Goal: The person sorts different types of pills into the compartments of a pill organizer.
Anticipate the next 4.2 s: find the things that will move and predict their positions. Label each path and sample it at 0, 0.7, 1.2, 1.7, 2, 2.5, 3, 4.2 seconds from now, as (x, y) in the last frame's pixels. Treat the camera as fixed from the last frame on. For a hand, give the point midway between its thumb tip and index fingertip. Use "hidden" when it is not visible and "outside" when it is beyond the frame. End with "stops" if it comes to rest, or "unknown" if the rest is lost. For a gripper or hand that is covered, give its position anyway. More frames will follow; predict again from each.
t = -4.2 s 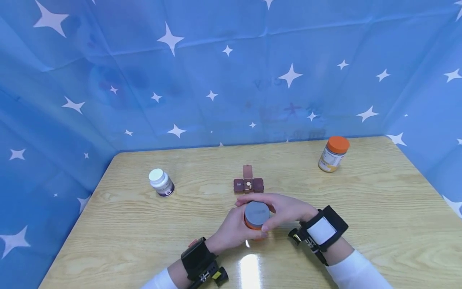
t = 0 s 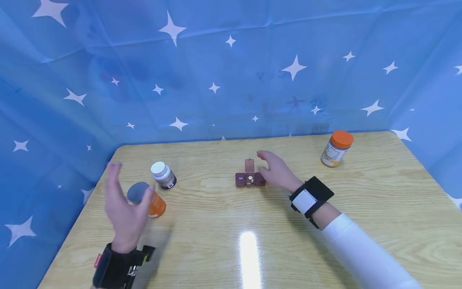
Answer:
left hand: (146, 173) (242, 182) (241, 179) (239, 179) (239, 181) (239, 181) (240, 179) (237, 184)
right hand: (258, 159) (250, 162) (251, 186) (244, 184) (238, 182) (239, 178) (239, 178) (242, 160)

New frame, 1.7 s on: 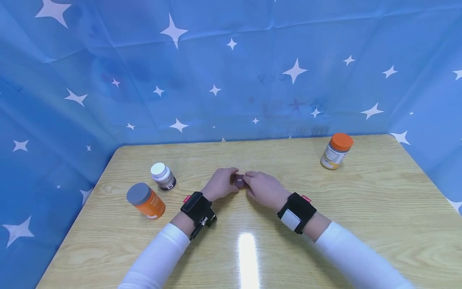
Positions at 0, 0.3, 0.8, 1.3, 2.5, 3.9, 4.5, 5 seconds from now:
pill bottle with white and yellow label: (334, 156) (334, 156) (334, 156) (334, 156) (334, 156) (334, 156) (328, 158) (268, 204)
orange bottle cap: (342, 142) (342, 142) (342, 142) (342, 142) (342, 142) (342, 142) (337, 144) (272, 192)
left hand: (239, 180) (239, 183) (239, 183) (239, 181) (237, 186) (234, 182) (231, 184) (244, 194)
right hand: (244, 186) (238, 184) (239, 180) (239, 180) (242, 162) (330, 130) (329, 144) (265, 191)

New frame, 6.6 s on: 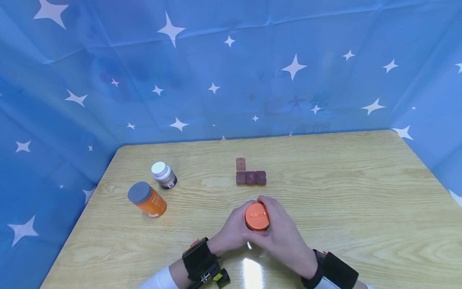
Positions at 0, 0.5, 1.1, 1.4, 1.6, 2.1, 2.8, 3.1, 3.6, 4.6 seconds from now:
right hand: (251, 214) (248, 218) (256, 195) (250, 213) (248, 213) (252, 221) (250, 217) (249, 218) (253, 218) (248, 216)

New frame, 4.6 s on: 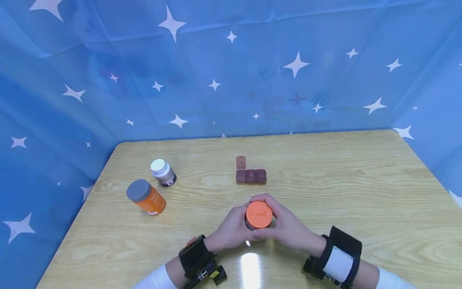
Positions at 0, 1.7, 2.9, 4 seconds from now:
pill bottle with white and yellow label: (258, 226) (258, 221) (258, 222) (265, 183)
orange bottle cap: (259, 214) hidden (334, 210) (334, 210)
left hand: (265, 220) (266, 222) (239, 176) (239, 176)
right hand: (248, 216) (296, 206) (251, 216) (259, 184)

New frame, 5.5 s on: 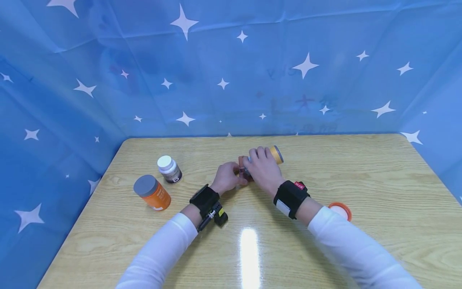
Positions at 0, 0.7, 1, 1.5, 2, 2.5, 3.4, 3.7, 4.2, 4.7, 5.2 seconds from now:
maroon pill organizer: (245, 173) (247, 174) (253, 174) stops
pill bottle with white and yellow label: (264, 160) (262, 166) (269, 201) (264, 223) (264, 222) (264, 220) (263, 221) (263, 221) (262, 221) (262, 225) (262, 226)
orange bottle cap: (339, 212) (339, 212) (339, 212) (339, 212) (339, 212) (339, 212) (337, 213) (308, 207) (280, 209) (263, 215) (263, 215)
left hand: (245, 178) (244, 179) (244, 179) (243, 177) (262, 196) (275, 215) (274, 217) (274, 217) (275, 217) (272, 218) (271, 218)
right hand: (249, 163) (255, 166) (261, 196) (258, 219) (258, 219) (265, 222) (333, 215) (303, 209) (279, 209) (260, 219) (258, 219)

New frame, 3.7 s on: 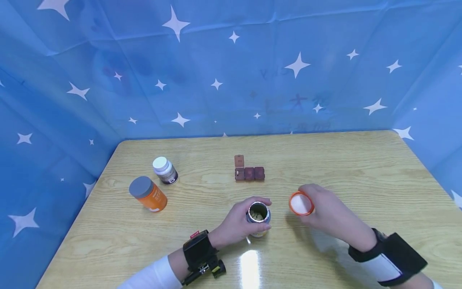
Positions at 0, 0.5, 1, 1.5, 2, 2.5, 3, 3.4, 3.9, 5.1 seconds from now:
orange bottle cap: (302, 204) (274, 206) (257, 212) (257, 212) (257, 212) (258, 213) (259, 212) (260, 212) (260, 213) (256, 214)
right hand: (298, 206) (273, 207) (255, 216) (253, 217) (253, 216) (251, 208) (250, 208) (254, 201) (251, 215) (271, 200)

